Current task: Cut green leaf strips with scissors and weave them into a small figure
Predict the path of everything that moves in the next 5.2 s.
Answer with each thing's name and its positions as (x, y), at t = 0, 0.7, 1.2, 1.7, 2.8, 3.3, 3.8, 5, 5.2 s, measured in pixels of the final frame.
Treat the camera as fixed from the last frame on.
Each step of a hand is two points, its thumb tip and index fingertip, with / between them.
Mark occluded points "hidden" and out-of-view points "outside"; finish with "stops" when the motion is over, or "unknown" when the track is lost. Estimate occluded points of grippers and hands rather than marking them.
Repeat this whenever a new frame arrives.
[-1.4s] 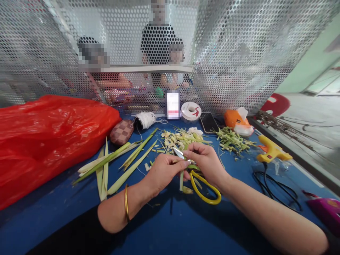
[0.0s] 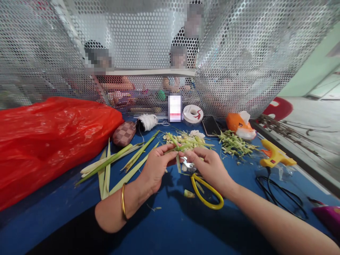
small woven green leaf figure: (179, 153) (189, 167) (185, 158) (182, 155) (191, 166) (186, 153) (182, 152) (180, 153) (177, 153)
left hand: (183, 153)/(184, 146) (195, 169)/(194, 183) (187, 153)/(193, 162) (185, 153)/(188, 152) (193, 169)/(196, 175) (185, 154)/(187, 155) (185, 155)/(184, 149) (192, 160)/(185, 155) (190, 156)/(187, 156)
right hand: (186, 151)/(190, 165) (187, 156)/(194, 164) (188, 151)/(196, 164) (186, 156)/(186, 157) (187, 158)/(189, 164) (201, 139)/(197, 139) (176, 164)/(176, 171) (189, 154)/(186, 159) (190, 155)/(187, 161)

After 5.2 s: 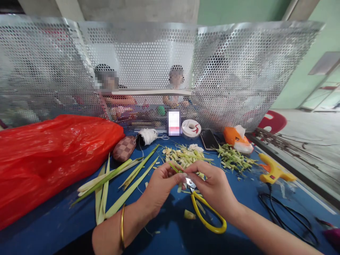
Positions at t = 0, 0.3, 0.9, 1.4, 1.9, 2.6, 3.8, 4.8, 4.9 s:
small woven green leaf figure: (177, 169) (178, 166) (179, 168) (180, 170) (181, 169) (164, 179) stops
long green leaf strip: (104, 180) (104, 180) (104, 180) (104, 180) (104, 180) (104, 180) (104, 180) (101, 171) (101, 172)
left hand: (190, 173)/(186, 172) (187, 171)/(183, 172) (185, 168)/(184, 176) (181, 164)/(187, 173) (187, 173)/(185, 180) (155, 173)/(158, 164) (128, 203)/(131, 202) (99, 179)/(103, 173) (100, 177)/(105, 172)
right hand: (189, 171)/(187, 178) (189, 171)/(187, 177) (185, 173)/(181, 173) (186, 170)/(184, 172) (187, 174)/(182, 178) (201, 178)/(199, 177) (210, 209)/(208, 202) stops

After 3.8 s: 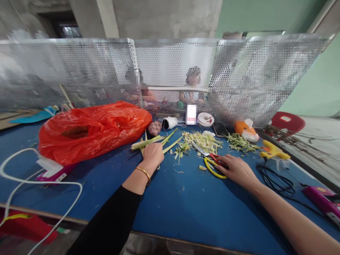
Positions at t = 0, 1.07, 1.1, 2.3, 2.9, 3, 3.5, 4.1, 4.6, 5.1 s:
wide pale leaf strip: (146, 149) (146, 149) (146, 149) (183, 147) (207, 154) (206, 152) (207, 151) (206, 148) (209, 157) (210, 160)
long green leaf strip: (147, 142) (147, 133) (147, 133) (157, 147) stops
left hand: (163, 153)/(164, 153) (145, 138)/(145, 137) (146, 137)/(146, 136) (187, 143)/(185, 142) (210, 162)/(203, 164) (209, 158)/(201, 161) (209, 157)/(202, 158) (205, 156)/(199, 157) (207, 170)/(202, 164) (204, 173)/(202, 167)
right hand: (216, 164)/(215, 163) (218, 164)/(216, 163) (218, 164)/(215, 163) (212, 154)/(209, 153) (207, 148)/(205, 152) (206, 150)/(205, 153) (205, 151)/(208, 154) (204, 153)/(206, 155) (212, 147)/(213, 149) (225, 140)/(229, 142)

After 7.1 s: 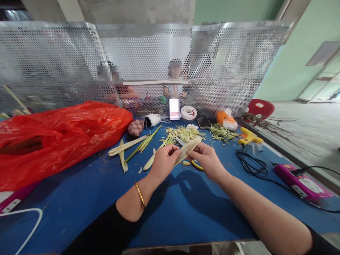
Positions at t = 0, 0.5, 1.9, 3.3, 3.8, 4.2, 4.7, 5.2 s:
wide pale leaf strip: (187, 149) (189, 151) hidden (174, 155) (175, 158) (179, 161) (180, 166) (183, 161)
crumpled white tissue: (192, 127) (192, 127) (192, 127) (194, 117) (175, 150) (182, 145) (181, 148) (195, 147)
left hand: (183, 151)/(182, 155) (182, 153)/(181, 158) (172, 142)/(172, 152) (178, 151)/(177, 150) (179, 151)/(182, 154) (183, 157)/(188, 161) (181, 159)/(188, 158) (186, 159)/(191, 155)

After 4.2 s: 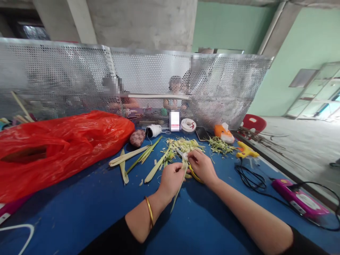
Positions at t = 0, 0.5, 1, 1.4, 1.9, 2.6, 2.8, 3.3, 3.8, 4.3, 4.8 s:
wide pale leaf strip: (182, 174) (183, 179) (186, 174) (187, 176) (180, 164) (165, 158) (167, 158) (173, 172) (182, 180) (182, 168) (185, 166)
crumpled white tissue: (185, 157) (185, 160) (197, 159) (188, 164) (185, 164) (187, 168) (188, 167) (200, 147) (206, 151) stops
left hand: (186, 169)/(191, 174) (185, 171)/(191, 171) (189, 171)/(194, 167) (185, 171)/(188, 158) (183, 157)/(185, 161) (150, 143)/(157, 143) (160, 147)/(162, 146) (178, 156)/(175, 157) (192, 171)/(188, 172) (181, 163)/(183, 168) (181, 163)/(182, 169)
right hand: (191, 158)/(187, 159) (184, 163)/(185, 161) (193, 152)/(196, 157) (182, 162)/(186, 163) (179, 166)/(183, 171) (180, 173)/(183, 177) (182, 171)/(186, 174) (200, 146)/(201, 144) (183, 164)/(187, 168) (187, 166)/(187, 163) (186, 160)/(187, 164)

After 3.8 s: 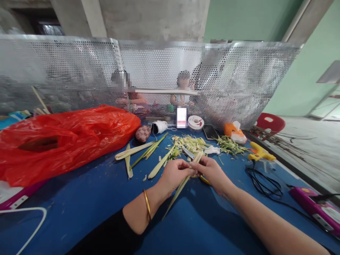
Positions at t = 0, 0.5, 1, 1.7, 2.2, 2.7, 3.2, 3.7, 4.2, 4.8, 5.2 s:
scissors with red and yellow handles: (202, 174) (202, 174) (202, 174) (204, 167) (215, 161) (209, 169) (206, 171) (211, 160) stops
wide pale leaf strip: (186, 178) (187, 167) (189, 164) (185, 157) (177, 149) (172, 147) (178, 152) (175, 160) (191, 162) (190, 172) (189, 173)
left hand: (197, 171)/(192, 171) (185, 161)/(187, 167) (185, 161)/(187, 168) (183, 157)/(182, 163) (176, 150)/(175, 155) (175, 148)/(174, 153) (180, 151)/(179, 157) (180, 159)/(182, 157) (190, 163)/(185, 159) (192, 165)/(192, 166) (193, 166)/(191, 167)
right hand: (187, 163)/(192, 167) (192, 164)/(192, 161) (191, 158)/(191, 163) (207, 171)/(202, 163) (210, 164)/(204, 153) (199, 176)/(195, 162) (192, 172)/(193, 171) (208, 162)/(207, 156) (204, 159)/(204, 154) (196, 171)/(195, 172) (199, 175)/(191, 176)

